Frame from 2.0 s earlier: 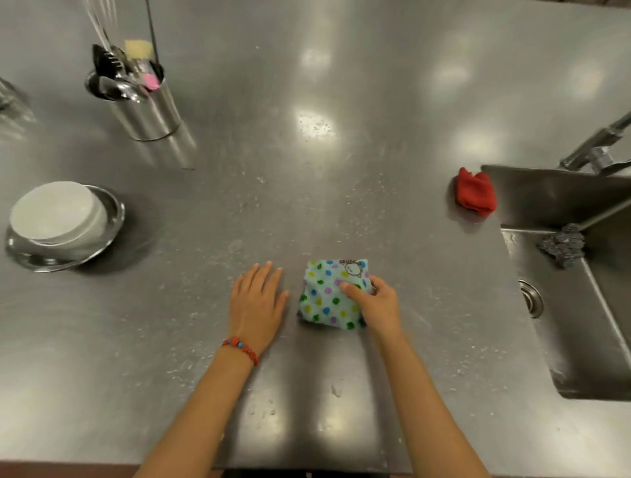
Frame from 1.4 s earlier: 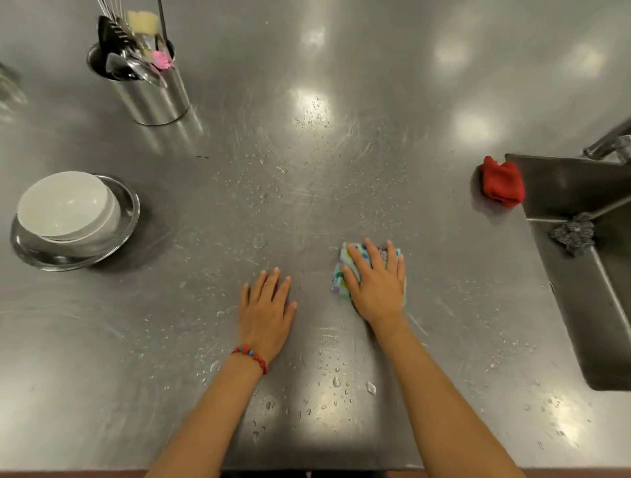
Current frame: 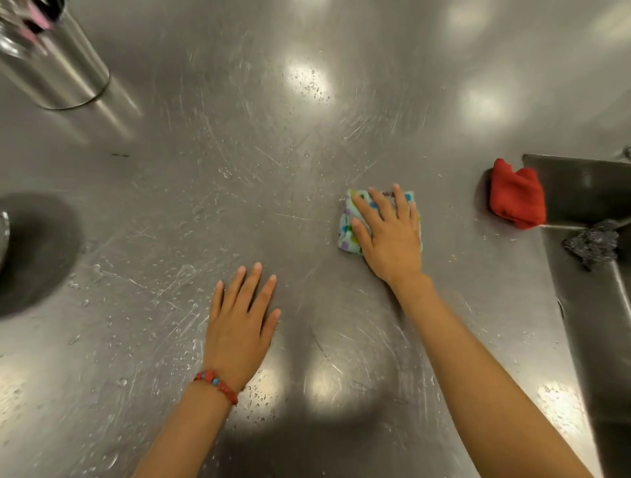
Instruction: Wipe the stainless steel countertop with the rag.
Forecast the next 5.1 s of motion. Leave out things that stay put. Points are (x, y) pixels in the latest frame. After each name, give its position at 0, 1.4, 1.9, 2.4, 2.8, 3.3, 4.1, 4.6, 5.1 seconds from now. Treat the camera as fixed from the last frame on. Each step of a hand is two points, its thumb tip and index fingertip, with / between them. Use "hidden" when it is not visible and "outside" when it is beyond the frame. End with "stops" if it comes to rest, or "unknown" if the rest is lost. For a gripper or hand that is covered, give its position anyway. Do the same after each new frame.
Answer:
polka-dot rag: (380, 222) (298, 194) (283, 190) (259, 152) (224, 152) (201, 182) (163, 192) (117, 206) (82, 238)
left hand: (281, 296)/(269, 287) (245, 285)/(231, 282) (243, 286)/(232, 281) (243, 294)/(232, 278) (194, 297)/(183, 289) (199, 318)/(180, 289) (67, 319)/(85, 315) (74, 334)/(81, 315) (16, 360)/(20, 340)
right hand: (357, 218)/(358, 196) (274, 199)/(266, 178) (258, 194)/(254, 173) (235, 151)/(234, 130) (196, 147)/(197, 128) (171, 184)/(173, 161) (136, 193)/(140, 171) (88, 211)/(89, 188) (47, 244)/(49, 215)

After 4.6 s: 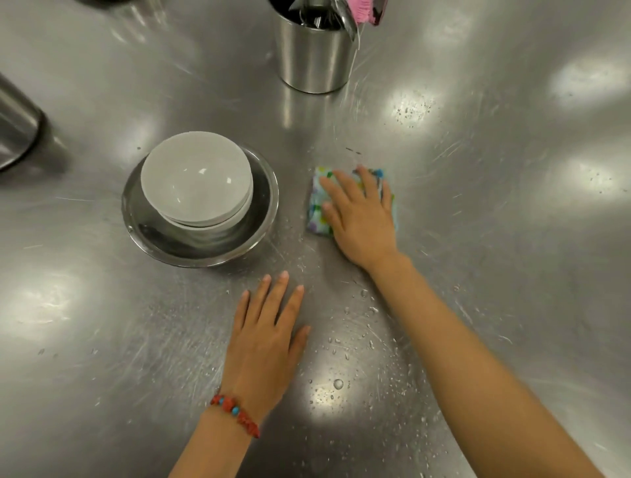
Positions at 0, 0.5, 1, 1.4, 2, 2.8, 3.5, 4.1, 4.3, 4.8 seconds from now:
polka-dot rag: (351, 201) (319, 224) (287, 291) (267, 302) (232, 322) (137, 438) (269, 405) (329, 379) outside (358, 323)
left hand: (310, 319)/(295, 296) (256, 326)/(241, 302) (223, 342)/(214, 321) (214, 369)/(207, 323) (93, 416)/(106, 358) (60, 442)/(93, 389) (123, 447)/(148, 395) (203, 420)/(214, 377) (204, 422)/(215, 375) (241, 416)/(245, 365)
right hand: (329, 199)/(328, 176) (293, 220)/(295, 192) (255, 289)/(260, 259) (235, 302)/(241, 268) (199, 324)/(199, 290) (96, 432)/(121, 388) (242, 393)/(263, 357) (309, 371)/(322, 338) (265, 477)/(276, 427) (334, 316)/(344, 286)

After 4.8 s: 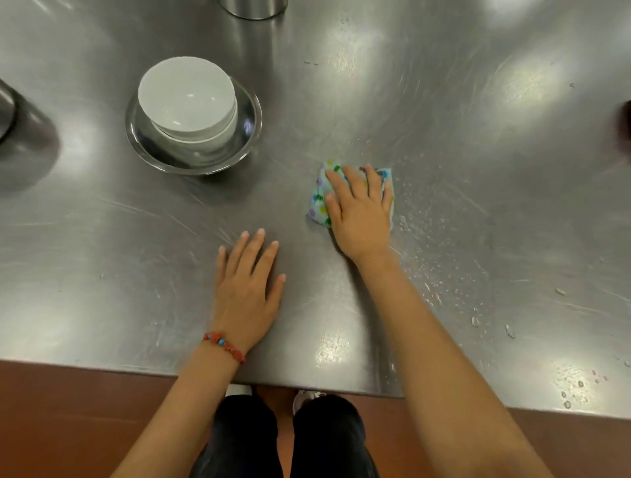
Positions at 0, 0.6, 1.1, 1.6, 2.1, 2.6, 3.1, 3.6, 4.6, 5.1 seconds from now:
polka-dot rag: (351, 196) (358, 171) (431, 163) (451, 175) (460, 227) (460, 287) (427, 342) (475, 370) (592, 331) outside
left hand: (281, 273)/(272, 248) (303, 250)/(291, 228) (302, 251)/(292, 226) (330, 257)/(319, 234) (333, 272)/(328, 244) (336, 288)/(335, 260) (337, 288)/(337, 256) (386, 317)/(395, 287) (509, 332)/(491, 301) (528, 339)/(535, 313)
right hand: (331, 193)/(333, 172) (340, 169)/(339, 149) (414, 156)/(419, 137) (434, 169)/(439, 150) (444, 220)/(451, 200) (443, 277)/(451, 255) (407, 332)/(415, 307) (463, 356)/(472, 332) (577, 322)/(584, 301) (624, 366)/outside

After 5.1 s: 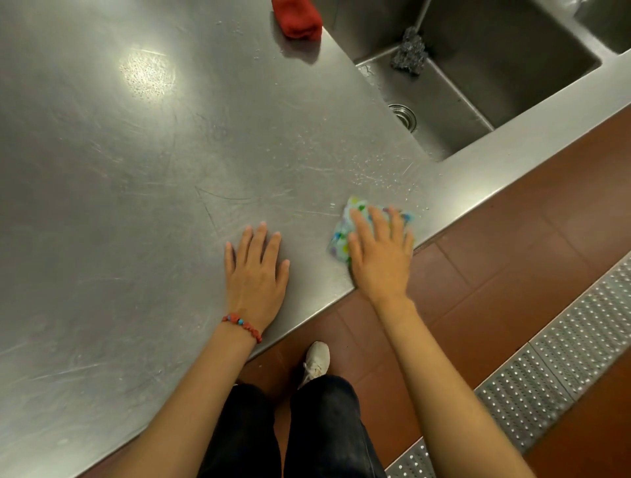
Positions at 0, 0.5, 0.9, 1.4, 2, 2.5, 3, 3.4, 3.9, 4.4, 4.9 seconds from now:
polka-dot rag: (371, 233) (385, 225) (367, 148) (333, 120) (293, 91) (256, 60) (221, 31) (290, 71) (332, 85) (336, 80) (336, 80)
left hand: (280, 265)/(273, 240) (294, 252)/(285, 230) (290, 208)/(278, 185) (282, 191)/(268, 175) (266, 139)/(247, 135) (260, 135)/(241, 133) (258, 132)/(241, 135) (261, 133)/(242, 134) (292, 150)/(275, 146) (285, 175)/(263, 167) (145, 313)/(130, 311)
right hand: (353, 234)/(356, 211) (370, 223)/(368, 202) (351, 148)/(349, 132) (318, 120)/(314, 104) (277, 93)/(268, 80) (239, 65)/(229, 52) (208, 35)/(199, 23) (277, 74)/(266, 63) (320, 86)/(309, 73) (316, 132)/(302, 113) (187, 259)/(166, 237)

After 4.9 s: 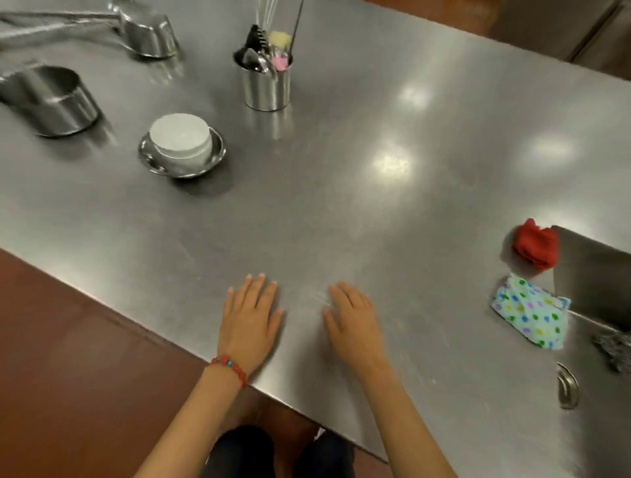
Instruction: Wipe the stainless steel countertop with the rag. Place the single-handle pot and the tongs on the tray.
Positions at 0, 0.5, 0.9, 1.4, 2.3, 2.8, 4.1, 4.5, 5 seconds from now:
steel single-handle pot: (49, 100) (49, 100) (49, 100) (49, 100) (49, 100) (48, 92) (70, 95) (3, 53) outside
steel tongs: (20, 69) (20, 69) (20, 69) (20, 69) (20, 69) (20, 69) outside outside outside
left hand: (281, 307)/(272, 293) (85, 261)/(89, 255) (33, 208)/(34, 206) outside outside outside outside outside outside
right hand: (326, 306)/(330, 282) (144, 254)/(154, 232) (78, 196)/(86, 179) outside outside outside outside outside outside

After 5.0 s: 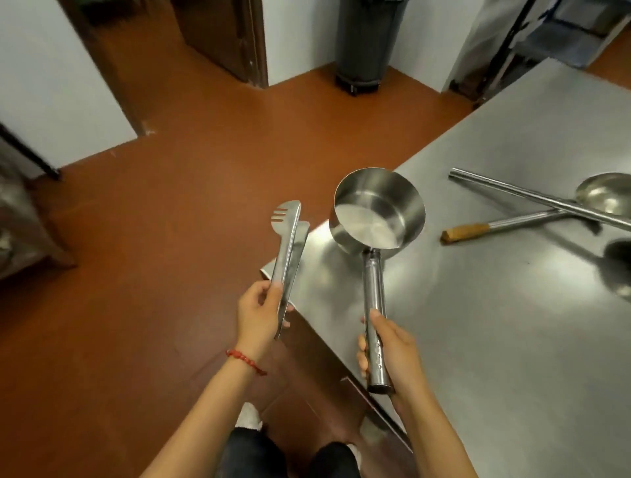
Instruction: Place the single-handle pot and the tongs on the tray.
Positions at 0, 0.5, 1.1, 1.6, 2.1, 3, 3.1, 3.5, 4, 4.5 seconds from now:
steel single-handle pot: (377, 211) (153, 160) (47, 61) outside outside outside outside outside outside outside
steel tongs: (287, 264) (86, 235) (19, 128) outside outside outside outside outside outside outside
left hand: (277, 281)/(284, 291) (80, 250)/(88, 254) (15, 136)/(27, 139) outside outside outside outside outside outside outside
right hand: (367, 310)/(359, 319) (170, 236)/(174, 251) (86, 116)/(96, 125) outside/(6, 54) outside outside outside outside outside outside

